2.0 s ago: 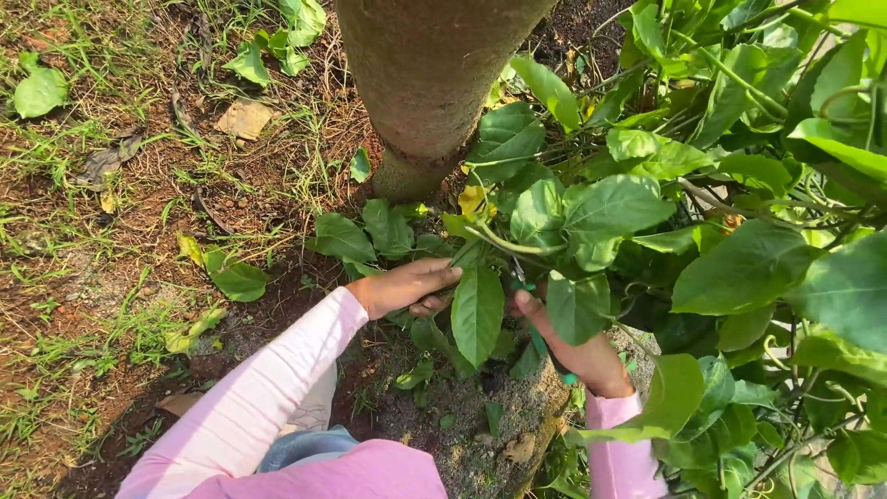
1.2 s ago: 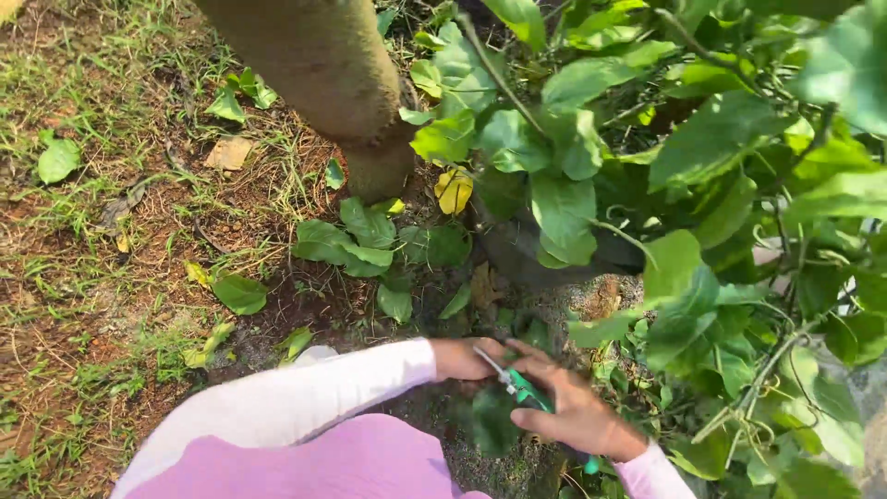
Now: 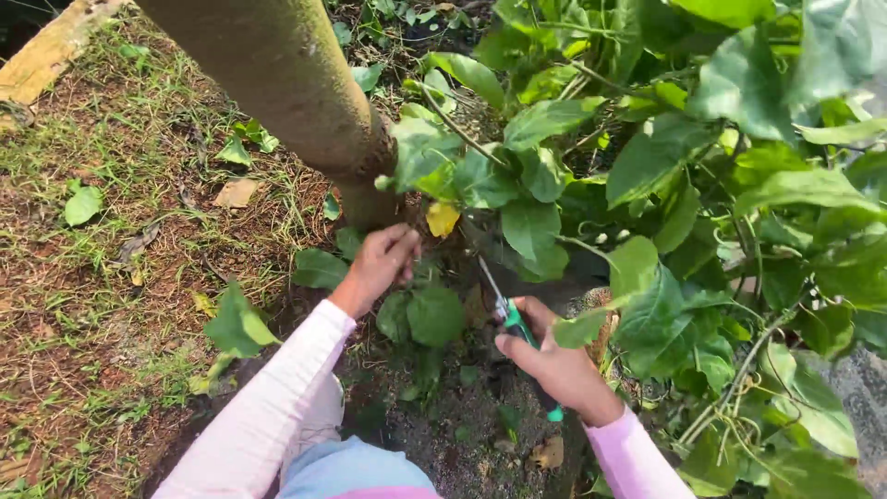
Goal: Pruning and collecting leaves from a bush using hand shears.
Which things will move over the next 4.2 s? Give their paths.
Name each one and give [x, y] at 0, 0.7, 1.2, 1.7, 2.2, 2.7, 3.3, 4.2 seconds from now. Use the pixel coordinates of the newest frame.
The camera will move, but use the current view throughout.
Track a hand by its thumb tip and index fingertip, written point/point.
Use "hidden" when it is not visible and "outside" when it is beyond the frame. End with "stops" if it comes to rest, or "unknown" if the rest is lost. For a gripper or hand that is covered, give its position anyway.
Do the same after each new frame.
green-handled pruning shears: [511, 317] [452, 227] [488, 258] [470, 265] [443, 342] [671, 466] [654, 482] outside
thin vine sprig with leaves: [238, 324] [222, 346] [196, 357] [201, 356] [266, 298] hidden hidden hidden
left hand: [415, 235]/[418, 251] [413, 272]/[404, 283] [395, 268]/[392, 275] [406, 283]/[403, 291] [399, 348]/[397, 345] [403, 301]/[386, 251] [323, 273]/[324, 255] [403, 317]/[419, 285]
right hand: [499, 349]/[499, 322] [437, 228]/[435, 217] [485, 272]/[481, 244] [447, 238]/[451, 247] [450, 363]/[447, 332] [666, 488]/[660, 464] [651, 497]/[683, 458] outside/[641, 478]

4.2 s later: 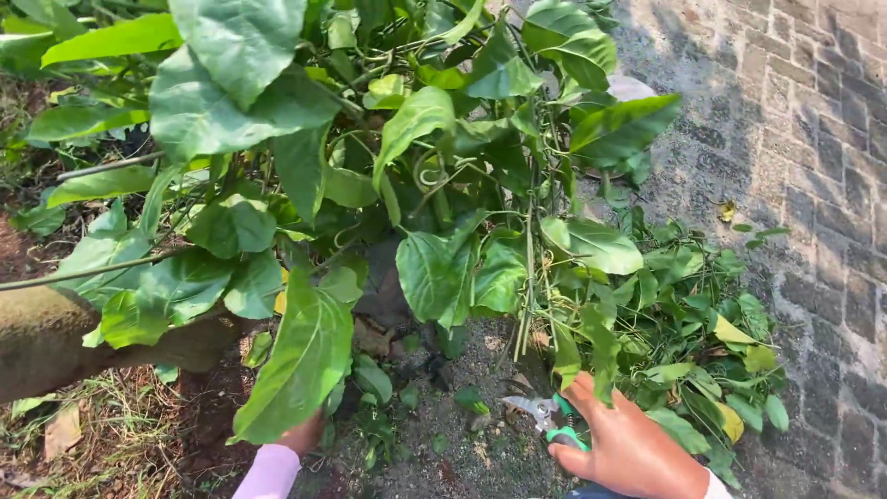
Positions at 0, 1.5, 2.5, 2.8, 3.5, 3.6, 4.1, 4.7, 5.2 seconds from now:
green-handled pruning shears: [554, 423] [686, 236] [366, 355] [358, 359] [581, 375] [613, 364] [667, 272] [155, 368] [193, 324]
thin bare twig: [83, 273] [83, 273] [83, 273] [83, 273] [83, 273] [83, 273] [83, 273] [83, 273] outside
left hand: [326, 395]/[317, 358] [554, 220]/[518, 216] [170, 189]/[192, 162] [227, 260]/[244, 243] [325, 284]/[314, 252] [334, 291]/[319, 245] outside [47, 262]/[60, 232] [41, 267]/[93, 265]
right hand: [557, 448]/[566, 380] [704, 237]/[654, 223] [368, 385]/[358, 360] [346, 378]/[351, 352] [604, 367]/[540, 348] [646, 357]/[582, 342] [669, 297]/[619, 255] [175, 343]/[137, 409] [208, 319]/[186, 357]

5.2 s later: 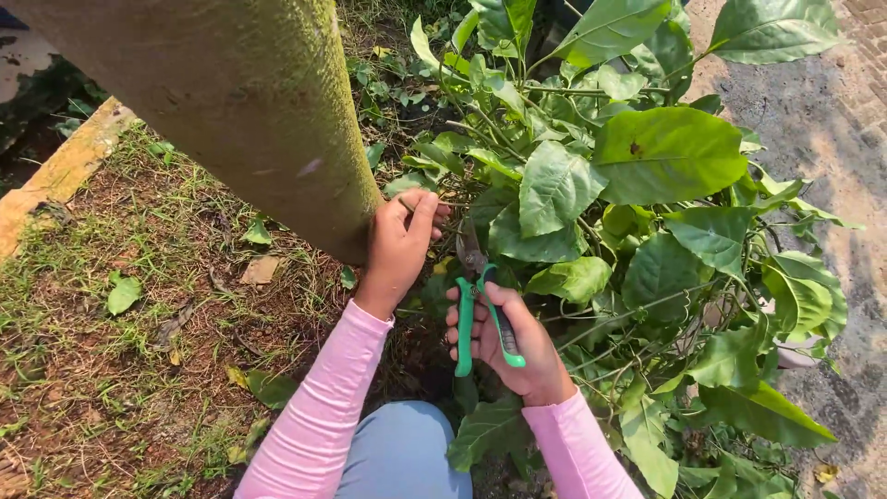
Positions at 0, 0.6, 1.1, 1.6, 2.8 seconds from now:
green-handled pruning shears: [475, 281] [490, 322] [511, 282] [507, 280] hidden
thin bare twig: [455, 205] [444, 211] [438, 222] [425, 233] [363, 347]
left hand: [433, 196]/[446, 208] [428, 204]/[437, 222] [431, 217]/[436, 235] [413, 229]/[415, 242] [364, 315]/[366, 314]
right hand: [493, 287]/[451, 296] [509, 356]/[478, 338] [526, 288]/[489, 292] [519, 281]/[490, 289] unknown

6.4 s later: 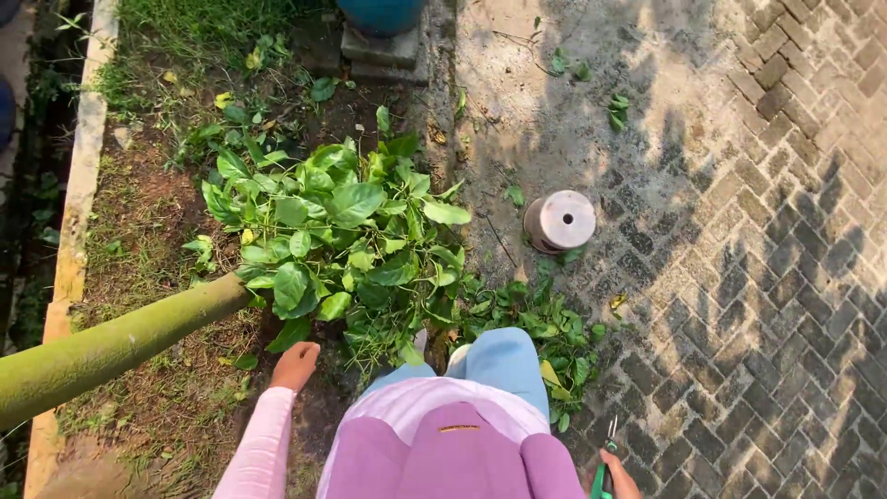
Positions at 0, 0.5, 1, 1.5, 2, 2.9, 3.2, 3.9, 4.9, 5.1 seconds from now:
green-handled pruning shears: [607, 457] [648, 306] [685, 166] [584, 100] [515, 57] [335, 68] [333, 120] [281, 170] [285, 192] [286, 192]
left hand: [317, 347]/[316, 348] [355, 322]/[347, 323] [406, 272]/[386, 278] [391, 254]/[374, 260] [400, 237]/[391, 241] [351, 235]/[345, 251] [299, 183]/[293, 186] [282, 232]/[259, 231] [281, 234]/[270, 240] [278, 211]/[276, 213]

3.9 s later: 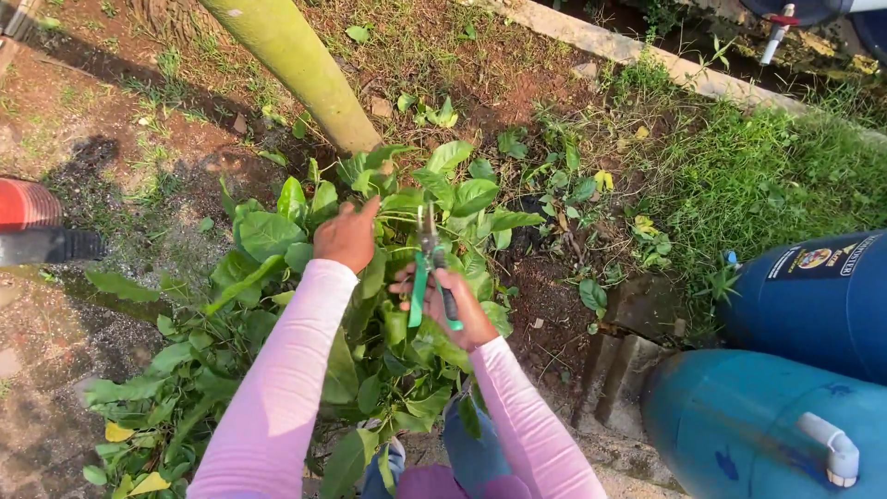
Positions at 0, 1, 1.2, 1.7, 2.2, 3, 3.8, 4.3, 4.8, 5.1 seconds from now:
green-handled pruning shears: [428, 258] [431, 238] [430, 240] [430, 266] [447, 227] [507, 236] [405, 374] [371, 408] [357, 369] [412, 425]
broad green leaf: [338, 369] [338, 369] [338, 369] [338, 369] [338, 369] [338, 369] [306, 422] [323, 428] [347, 422] outside
left hand: [363, 226]/[375, 198] [344, 230]/[341, 213] [385, 232]/[383, 228] [384, 231]/[383, 228] [390, 250]/[396, 247] [239, 271]/[231, 241] [308, 409]/[296, 379] [316, 409]/[331, 400] [336, 401]/[345, 394] outside/[248, 488]
right hand: [436, 268]/[404, 268] [435, 231]/[428, 241] [435, 237]/[433, 246] [428, 248]/[421, 254] [444, 224]/[435, 226] [505, 243]/[487, 243] [401, 417]/[430, 358] [381, 438]/[383, 380] [392, 418]/[368, 365] [419, 461]/[434, 410]

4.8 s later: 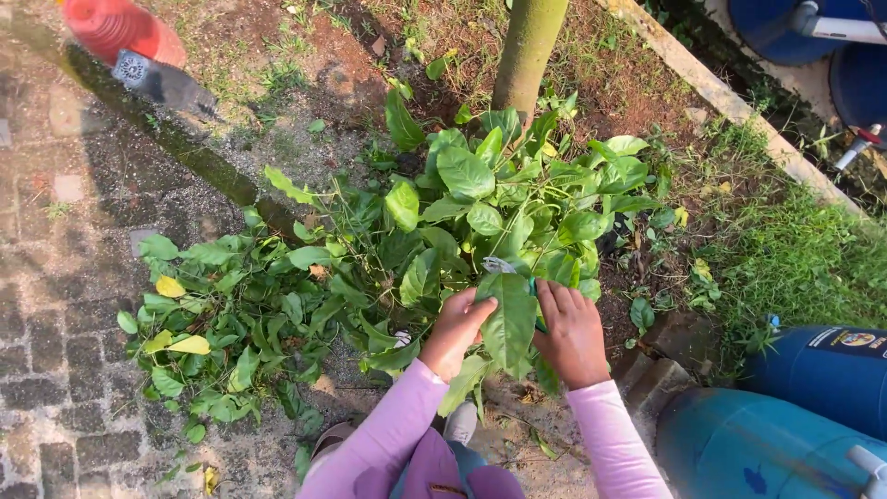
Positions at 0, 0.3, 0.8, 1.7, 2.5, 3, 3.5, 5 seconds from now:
green-handled pruning shears: [521, 280] [563, 341] [604, 434] [390, 271] [391, 267] [392, 261] [393, 275] [364, 288]
broad green leaf: [507, 320] [419, 367] outside hidden hidden hidden hidden hidden
vine sprig with a long leaf: [288, 186] [288, 186] [288, 186] [288, 186] [321, 163] [330, 165] [335, 165] [17, 242]
left hand: [493, 302]/[498, 300] [402, 358]/[408, 348] outside [310, 231]/[308, 224] [372, 187]/[359, 192] [372, 190]/[375, 196] [367, 187]/[370, 194] [148, 235]/[153, 251]
right hand: [536, 333]/[541, 278] [556, 374]/[595, 332] [589, 463]/[619, 432] [376, 297]/[418, 264] [379, 288]/[407, 267] [382, 288]/[414, 260] [385, 302]/[416, 268] [362, 318]/[387, 275]

